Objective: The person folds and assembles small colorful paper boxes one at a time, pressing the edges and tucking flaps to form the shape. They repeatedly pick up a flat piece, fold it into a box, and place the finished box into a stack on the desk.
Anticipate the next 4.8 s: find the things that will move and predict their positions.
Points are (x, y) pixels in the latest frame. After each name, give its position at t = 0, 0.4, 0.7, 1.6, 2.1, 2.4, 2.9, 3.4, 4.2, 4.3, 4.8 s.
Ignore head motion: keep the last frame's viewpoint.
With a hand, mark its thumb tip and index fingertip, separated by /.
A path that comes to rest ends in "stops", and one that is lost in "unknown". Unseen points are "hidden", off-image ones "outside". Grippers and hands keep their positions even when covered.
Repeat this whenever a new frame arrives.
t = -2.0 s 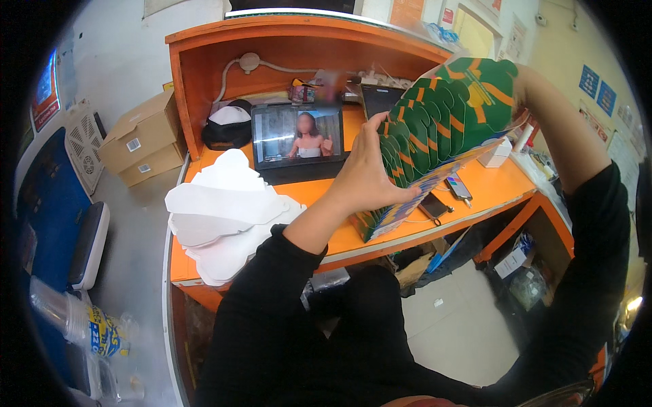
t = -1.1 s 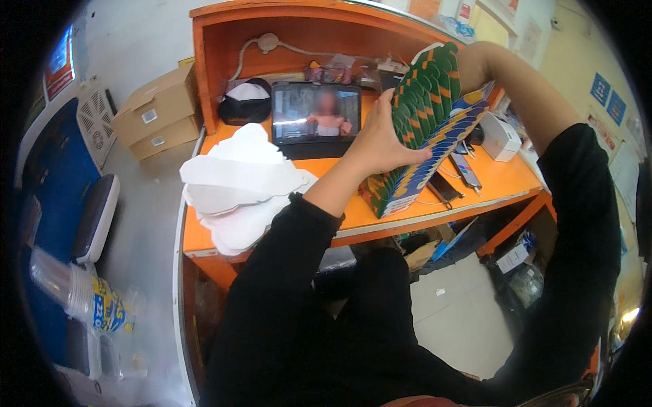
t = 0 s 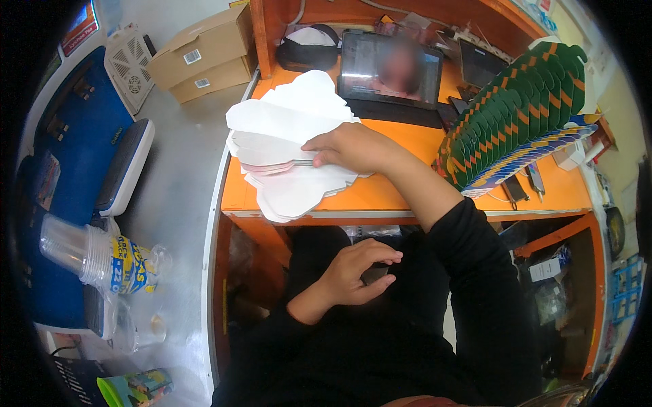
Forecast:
colorful foldable paper box with white inside: (287, 128) (285, 127) (281, 139) (408, 263) (434, 289) (421, 309) (417, 293) (410, 302) (418, 305) (419, 304) (429, 297)
left hand: (392, 276)/(398, 254) (390, 284)/(398, 261) (391, 292)/(399, 269) (321, 341)/(308, 252) (398, 314)/(408, 301) (400, 289)/(400, 287) (408, 282)/(410, 265) (405, 285)/(405, 279) (413, 301)/(417, 286) (414, 304)/(420, 287) (419, 287)/(422, 274)
right hand: (315, 163)/(309, 150) (311, 150)/(314, 143) (309, 158)/(321, 160) (486, 213)/(477, 207) (415, 293)/(424, 265) (421, 295)/(419, 281) (428, 273)/(422, 255) (414, 282)/(417, 261) (426, 285)/(418, 264) (426, 288)/(416, 267) (450, 267)/(441, 253)

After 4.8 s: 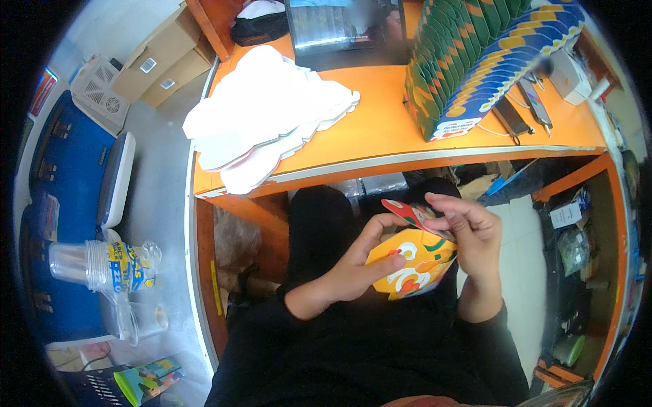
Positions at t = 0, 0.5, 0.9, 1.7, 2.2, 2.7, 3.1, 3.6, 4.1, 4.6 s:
colorful foldable paper box with white inside: (414, 256) (422, 234) (412, 230) (397, 236) (395, 225) (391, 227) (376, 236) (388, 267) (398, 277) (395, 251)
left hand: (401, 245)/(408, 229) (403, 259)/(391, 222) (404, 268)/(403, 240) (387, 234)/(391, 217) (375, 219)/(376, 202) (391, 235)/(392, 217) (389, 255)/(392, 223) (382, 293)/(404, 254) (397, 296)/(412, 280) (391, 241)/(399, 235)
right hand: (440, 218)/(427, 202) (449, 211)/(442, 198) (405, 255)/(414, 216) (421, 262)/(432, 260) (425, 269)/(431, 239) (417, 252)/(433, 245) (406, 263)/(427, 220) (406, 274)/(416, 221) (420, 268)/(410, 264) (422, 270)/(429, 266)

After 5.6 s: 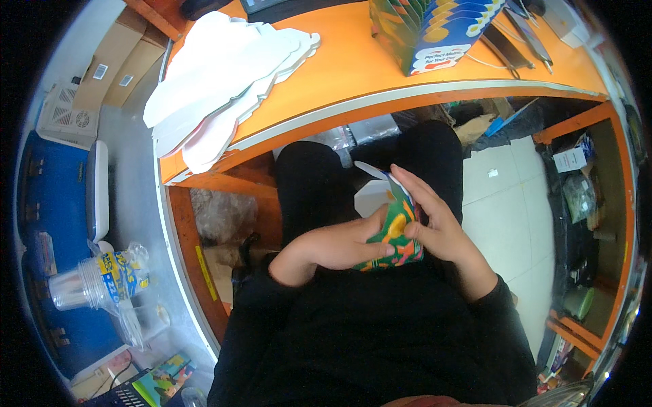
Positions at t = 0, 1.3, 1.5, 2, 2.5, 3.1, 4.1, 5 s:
tall stack of nested colorful paper boxes: (426, 28) (426, 28) (426, 28) (426, 28) (426, 28) (426, 28) (426, 28) outside
colorful foldable paper box with white inside: (391, 226) (387, 228) (387, 229) (395, 233) (395, 210) (421, 163) hidden hidden
left hand: (393, 248)/(401, 207) (392, 228)/(396, 221) (393, 230)/(396, 222) (406, 245)/(412, 226) (377, 213)/(369, 157) (411, 254)/(298, 112) unknown
right hand: (395, 240)/(395, 173) (398, 218)/(393, 193) (403, 214)/(395, 190) (413, 222)/(396, 194) (407, 250)/(418, 148) (436, 246)/(428, 136) unknown

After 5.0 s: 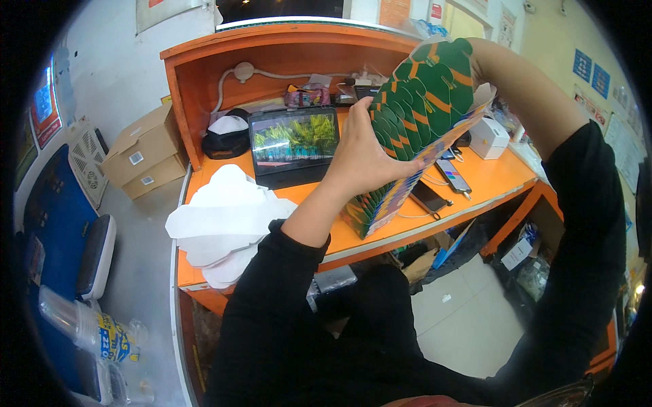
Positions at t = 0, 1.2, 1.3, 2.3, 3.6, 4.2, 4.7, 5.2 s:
tall stack of nested colorful paper boxes: (407, 158) (383, 163) (388, 162) (371, 212) stops
colorful foldable paper box with white inside: (450, 79) (403, 84) (408, 83) hidden hidden hidden hidden hidden
colorful foldable paper box with white inside: (228, 218) (228, 218) (228, 218) (228, 218) (353, 299) (363, 328) (358, 318) (364, 320)
left hand: (417, 165)/(368, 99) (375, 145)/(343, 93) (380, 143)/(348, 95) (315, 283)/(314, 265) (294, 325)/(325, 311) (354, 336)/(359, 327) (353, 315)/(356, 309) (362, 326)/(364, 322)
right hand: (430, 70)/(430, 66) (421, 111)/(420, 90) (414, 127)/(420, 96) (339, 239)/(340, 225) (389, 264)/(391, 254) (364, 324)/(359, 309) (368, 299)/(361, 289) (363, 324)/(361, 302)

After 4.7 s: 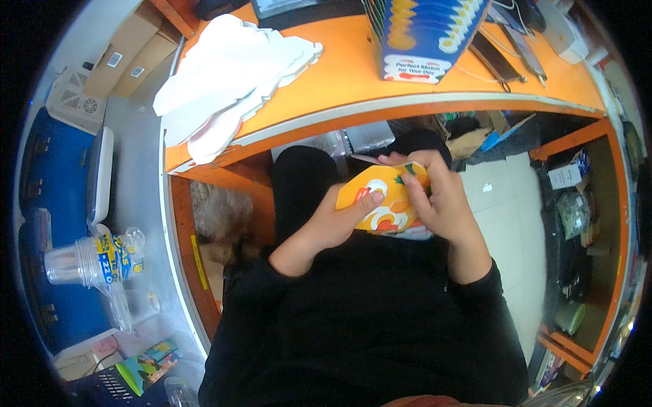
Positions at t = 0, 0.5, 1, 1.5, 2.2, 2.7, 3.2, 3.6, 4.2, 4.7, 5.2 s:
colorful foldable paper box with white inside: (387, 199) (389, 204) (386, 206) (383, 225) (436, 182) (425, 184) (402, 195) (386, 182) (391, 200) (407, 206) (394, 202)
left hand: (381, 195)/(387, 186) (392, 209)/(395, 203) (393, 210)/(398, 197) (393, 235)/(409, 218) (390, 224)/(394, 192) (398, 237)/(408, 213) (386, 192)/(394, 181) (381, 193)/(388, 182) (391, 261)/(403, 239) (392, 241)/(404, 200) (359, 210)/(394, 203)
right hand: (404, 177)/(397, 160) (393, 208)/(394, 179) (407, 206)/(401, 179) (407, 222)/(396, 191) (473, 177)/(477, 153) (403, 224)/(410, 191) (413, 230)/(425, 222) (409, 215)/(426, 211) (431, 213)/(415, 172) (414, 224)/(430, 165) (418, 245)/(408, 241)

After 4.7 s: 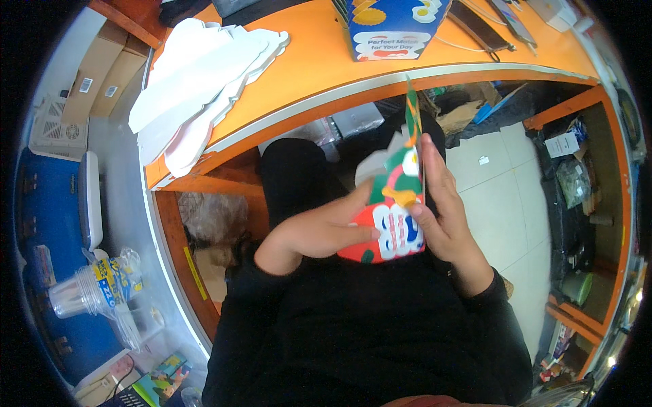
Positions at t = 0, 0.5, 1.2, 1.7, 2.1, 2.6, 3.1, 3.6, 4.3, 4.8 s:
colorful foldable paper box with white inside: (389, 203) (372, 205) (369, 178) (386, 218) (382, 227) (381, 228) (381, 225) (383, 225) (374, 201) (402, 170)
left hand: (383, 234)/(393, 187) (344, 206)/(382, 192) (368, 196)/(381, 172) (380, 239)/(391, 207) (351, 209)/(383, 210) (388, 222)/(392, 210) (391, 221)/(394, 211) (384, 225)/(395, 203) (381, 184)/(389, 172) (374, 293)/(297, 112)
right hand: (405, 213)/(417, 148) (410, 237)/(401, 232) (396, 214)/(417, 198) (388, 219)/(390, 166) (403, 202)/(388, 192) (394, 218)/(387, 194) (402, 206)/(392, 189) (407, 210)/(394, 193) (384, 237)/(395, 160) (415, 252)/(431, 129)

